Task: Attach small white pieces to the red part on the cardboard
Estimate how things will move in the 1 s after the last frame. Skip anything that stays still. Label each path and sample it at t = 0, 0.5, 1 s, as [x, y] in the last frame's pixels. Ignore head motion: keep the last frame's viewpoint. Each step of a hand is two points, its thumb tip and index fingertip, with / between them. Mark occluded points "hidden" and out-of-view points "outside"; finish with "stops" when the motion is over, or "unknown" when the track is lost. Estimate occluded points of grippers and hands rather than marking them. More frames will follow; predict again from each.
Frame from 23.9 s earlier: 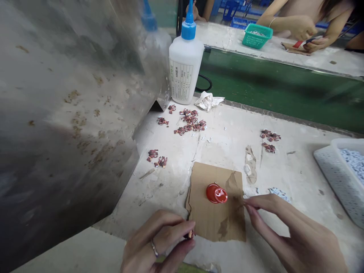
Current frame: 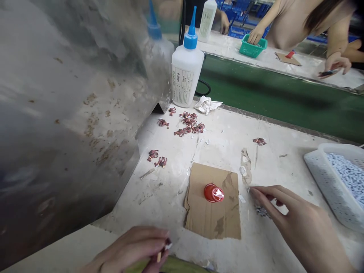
right hand: [253, 192]/[252, 194] [260, 195]/[256, 191] [253, 200]/[250, 201]

